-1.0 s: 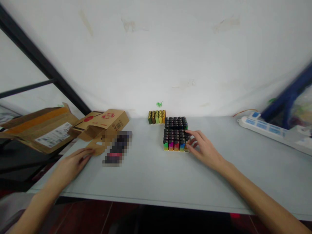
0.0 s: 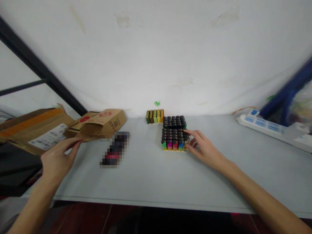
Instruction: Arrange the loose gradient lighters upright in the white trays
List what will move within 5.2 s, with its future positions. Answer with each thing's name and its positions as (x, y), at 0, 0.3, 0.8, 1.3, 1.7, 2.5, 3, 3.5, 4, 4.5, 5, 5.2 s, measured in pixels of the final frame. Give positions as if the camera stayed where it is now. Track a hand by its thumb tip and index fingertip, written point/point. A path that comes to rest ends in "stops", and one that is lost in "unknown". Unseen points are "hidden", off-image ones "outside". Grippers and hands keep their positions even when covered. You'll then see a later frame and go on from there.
pair of blue-gold gradient lighters: hidden hidden hidden (185, 142) (188, 139) (197, 136) (193, 141) stops
pair of blue-gold gradient lighters: hidden hidden hidden hidden hidden (187, 140) (187, 140) (187, 140) (197, 133) (201, 138) stops
left hand: (80, 142)/(81, 140) (84, 151)/(85, 151) (88, 147)/(93, 142) (171, 149)/(170, 127) (172, 152)/(170, 132) stops
right hand: (187, 145)/(183, 132) (187, 145)/(183, 132) (186, 145)/(184, 128) (184, 148)/(182, 133) (186, 147)/(184, 134) (193, 134)/(193, 137) (192, 138)/(189, 133) (186, 145)/(185, 138) (195, 133)/(196, 128) (199, 136)/(199, 137) (197, 135)/(196, 133) (198, 134)/(197, 133)

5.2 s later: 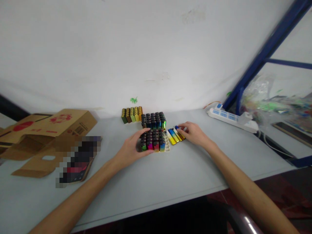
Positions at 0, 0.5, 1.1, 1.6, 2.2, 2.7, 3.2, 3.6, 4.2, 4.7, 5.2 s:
bunch of blue-gold and red-gold lighters: hidden hidden hidden (163, 143) (163, 142) (166, 140) (170, 141) (189, 127) (187, 131) stops
right hand: (178, 129)/(177, 129) (179, 129)/(178, 128) (179, 131)/(177, 128) (166, 144)/(164, 130) (159, 152)/(158, 130) (162, 146)/(161, 129) (166, 139)/(166, 134) (184, 120)/(185, 123) (181, 125)/(181, 124) (183, 126)/(182, 124) (185, 131)/(182, 124)

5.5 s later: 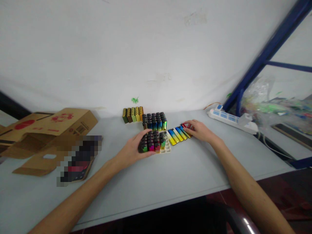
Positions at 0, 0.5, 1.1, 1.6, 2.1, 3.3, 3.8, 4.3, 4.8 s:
pair of green-gold gradient lighters: (163, 141) (163, 141) (163, 141) (163, 141) (163, 141) (165, 138) (179, 126) (197, 129) (194, 131)
right hand: (184, 128)/(183, 125) (185, 127)/(184, 125) (186, 128)/(185, 127) (185, 127)/(186, 126) (185, 128)/(186, 128) (163, 143)/(163, 132) (178, 128)/(178, 123) (194, 128)/(201, 132) (191, 129)/(191, 127)

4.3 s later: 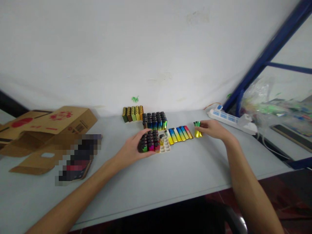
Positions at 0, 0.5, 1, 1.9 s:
right hand: (194, 128)/(200, 132) (191, 129)/(191, 127) (197, 129)/(195, 126) (195, 139)/(191, 126)

